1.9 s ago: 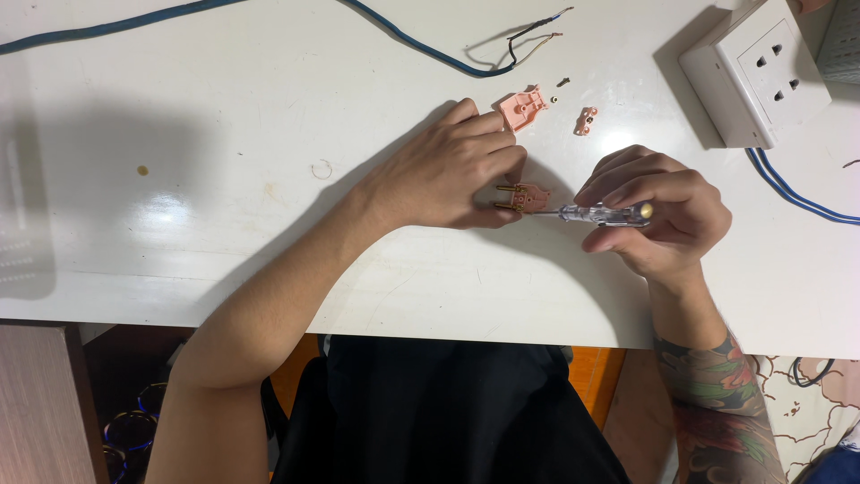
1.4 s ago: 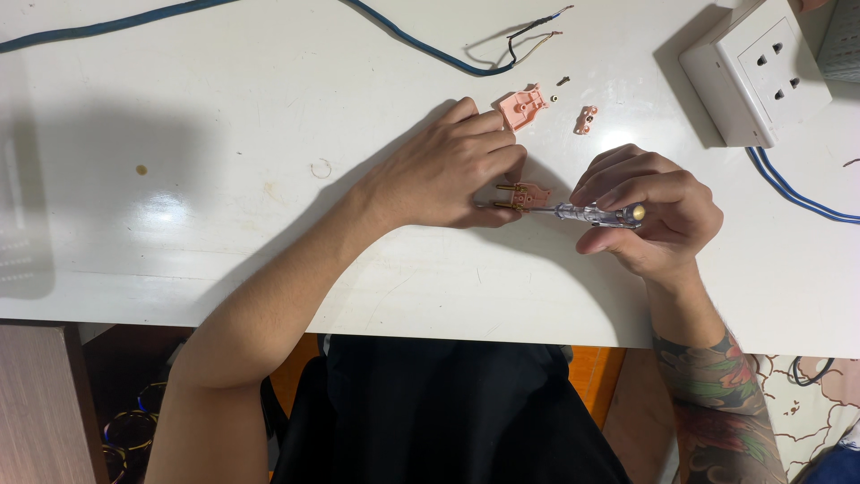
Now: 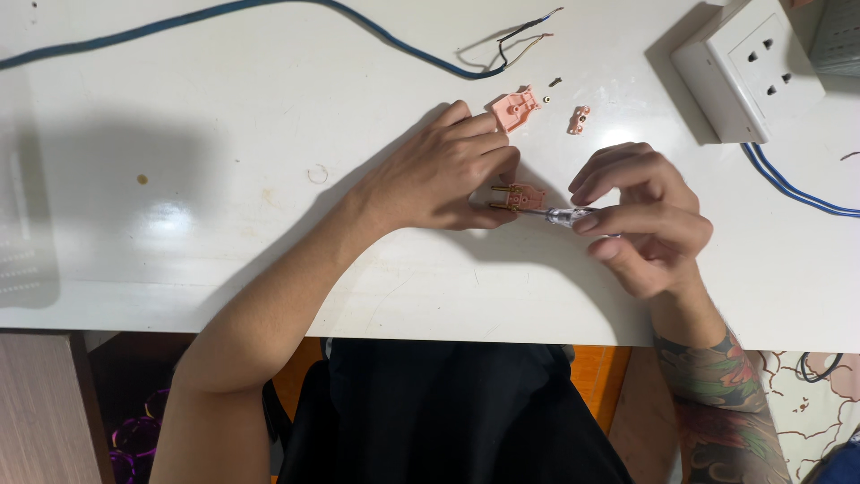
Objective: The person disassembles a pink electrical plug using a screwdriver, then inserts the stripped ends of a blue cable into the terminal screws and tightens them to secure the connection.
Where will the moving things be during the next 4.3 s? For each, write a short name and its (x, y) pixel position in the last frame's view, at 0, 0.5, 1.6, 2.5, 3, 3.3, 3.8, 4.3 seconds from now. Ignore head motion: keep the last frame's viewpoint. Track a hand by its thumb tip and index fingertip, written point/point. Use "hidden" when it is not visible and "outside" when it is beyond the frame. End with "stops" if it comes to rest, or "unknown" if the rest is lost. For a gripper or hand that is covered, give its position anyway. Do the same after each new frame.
clear-handled screwdriver: (566, 215) (587, 211) (637, 163) (632, 133) stops
pink plug half with brass pins: (523, 199) (523, 198) (535, 181) (531, 187) (536, 188) (551, 191) stops
blue cable with stripped ends: (320, 3) (320, 3) (320, 3) (294, 26) (311, 42) (336, 71) (378, 46) (362, 49)
left hand: (519, 216)/(486, 177) (515, 214)/(499, 181) (505, 149)/(525, 192) (528, 66)/(498, 61) (470, 195)/(455, 181) (498, 215)/(486, 175) (525, 191)/(526, 174) (535, 198)/(542, 186)
right hand: (599, 242)/(583, 229) (592, 226)/(584, 206) (667, 179)/(662, 162) (538, 202)/(546, 163) (541, 210)/(550, 170) (562, 210)/(570, 175) (557, 207)/(569, 172) (570, 195)/(576, 185)

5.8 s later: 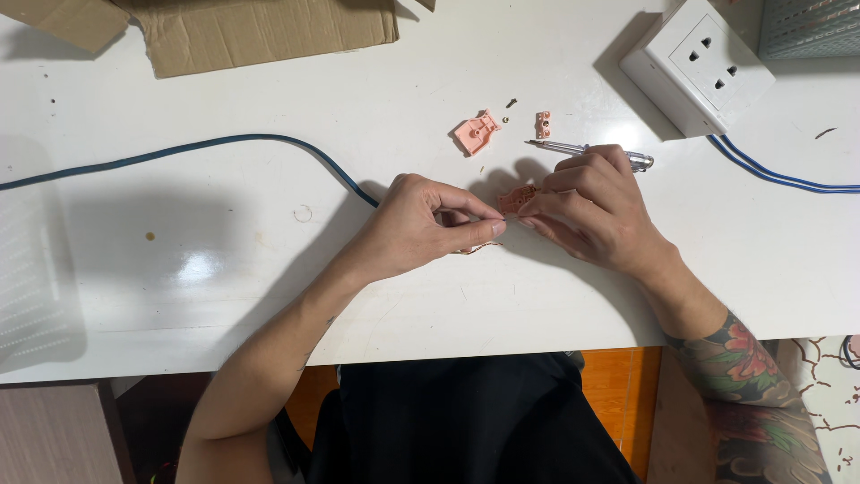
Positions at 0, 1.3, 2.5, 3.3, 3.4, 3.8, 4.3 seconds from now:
blue cable with stripped ends: (242, 137) (254, 131) (267, 133) (282, 132) (282, 132) (291, 133) (296, 132)
left hand: (499, 233)/(502, 231) (485, 207)/(491, 203) (491, 197)/(489, 205) (470, 200)/(486, 211) (469, 197)/(485, 213) (475, 195)/(484, 213) (466, 200)/(486, 216)
right hand: (524, 214)/(527, 205) (536, 217)/(523, 175) (538, 183)/(529, 174) (541, 176)/(524, 181) (540, 176)/(527, 172) (546, 169)/(539, 183) (547, 168)/(538, 178)

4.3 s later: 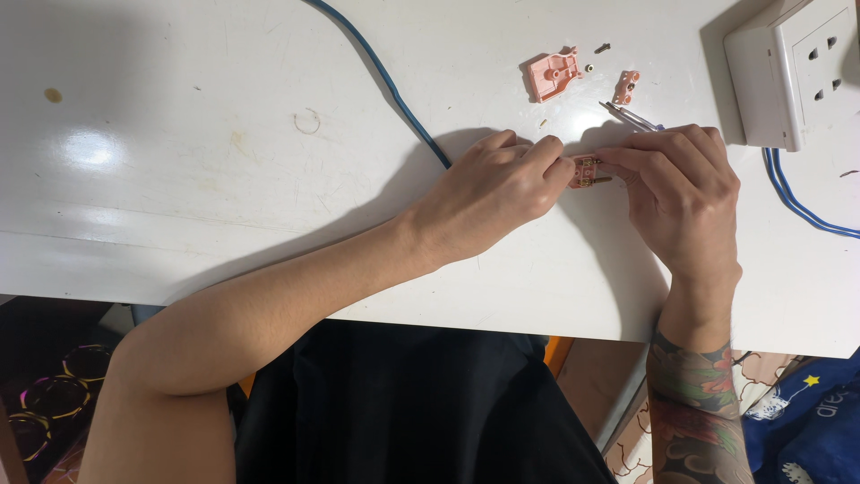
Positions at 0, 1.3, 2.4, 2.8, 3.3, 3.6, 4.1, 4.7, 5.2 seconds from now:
blue cable with stripped ends: (318, 4) (312, 2) (299, 2) (297, 1) (297, 1) (301, 2) (295, 1) (296, 2) (303, 5)
left hand: (513, 159)/(537, 184) (520, 159)/(533, 189) (548, 161)/(566, 174) (558, 173)/(565, 182) (554, 170)/(562, 184) (559, 167)/(565, 180) (547, 159)/(562, 179) (543, 149)/(580, 164) (537, 153)/(579, 162)
right hand: (617, 144)/(605, 154) (636, 145)/(608, 159) (627, 143)/(607, 159) (608, 148)/(609, 157) (611, 145)/(612, 156) (608, 145)/(611, 156) (603, 157)/(607, 151) (628, 139)/(612, 150) (620, 139)/(607, 157)

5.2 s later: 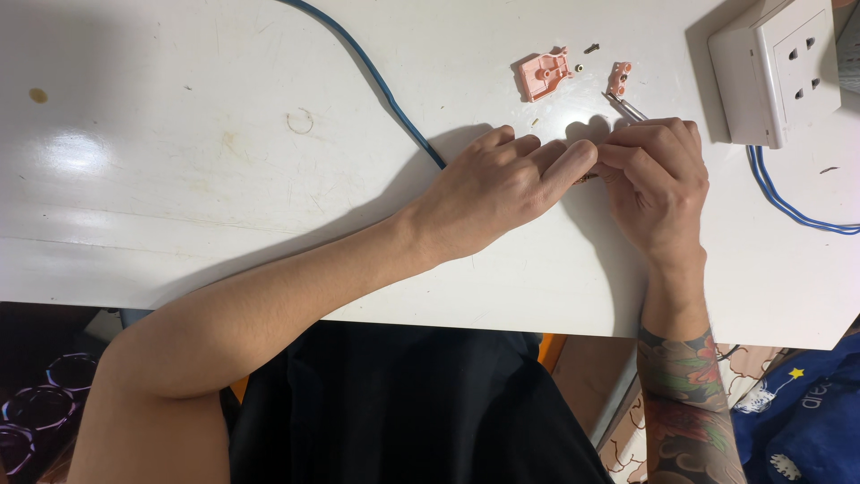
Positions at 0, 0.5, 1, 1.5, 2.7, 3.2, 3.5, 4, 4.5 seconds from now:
blue cable with stripped ends: (293, 4) (299, 5) (291, 2) outside outside outside outside outside outside
left hand: (527, 151)/(569, 160) (519, 153)/(568, 159) (577, 164)/(570, 166) (540, 147)/(567, 161) (568, 175)/(573, 163) stops
right hand: (609, 137)/(596, 154) (581, 148)/(601, 153) (591, 165)/(605, 147) (593, 153)/(594, 150) (617, 139)/(602, 152) (610, 147)/(600, 155) (601, 156)/(597, 160) (593, 150)/(593, 156) (599, 146)/(597, 159)

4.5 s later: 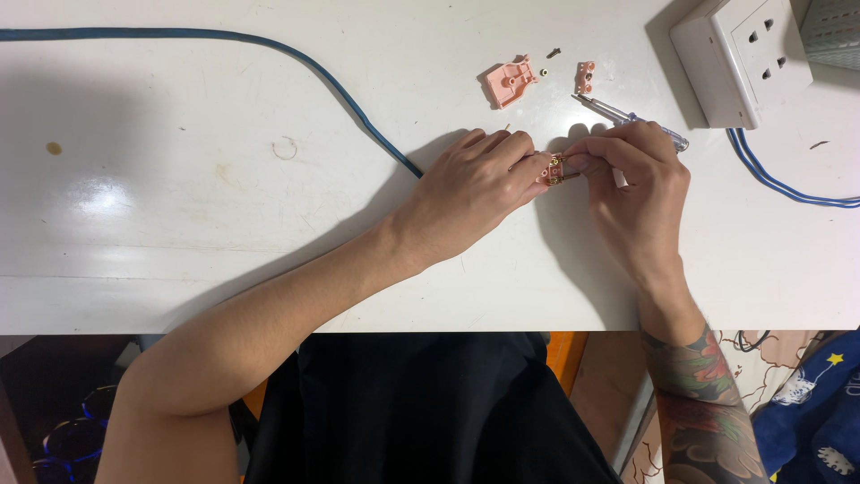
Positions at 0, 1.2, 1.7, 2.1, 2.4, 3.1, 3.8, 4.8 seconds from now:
blue cable with stripped ends: (251, 39) (261, 34) (260, 35) (266, 35) (268, 37) (275, 19) (293, 21) (291, 22)
left hand: (543, 180)/(533, 170) (520, 157)/(555, 137) (499, 142)/(568, 119) (509, 137)/(579, 119) (521, 146)/(562, 117) (543, 176)/(556, 129) (543, 172)/(554, 145) (539, 175)/(543, 150)

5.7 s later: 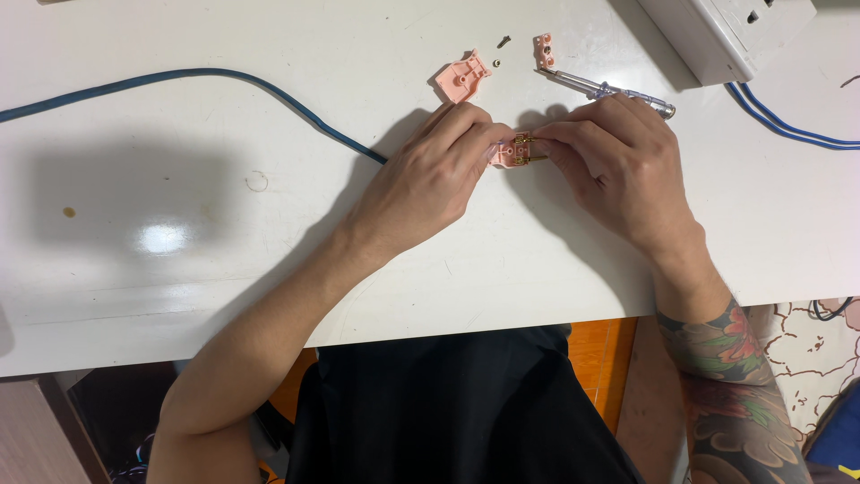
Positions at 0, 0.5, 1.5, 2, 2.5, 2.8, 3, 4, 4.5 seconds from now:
left hand: (481, 148)/(508, 137) (476, 143)/(512, 133) (479, 137)/(503, 127) (463, 142)/(490, 141) (433, 155)/(492, 142) (455, 149)/(494, 148) (456, 144)/(492, 148) (508, 180)/(513, 129) (501, 166)/(509, 131)

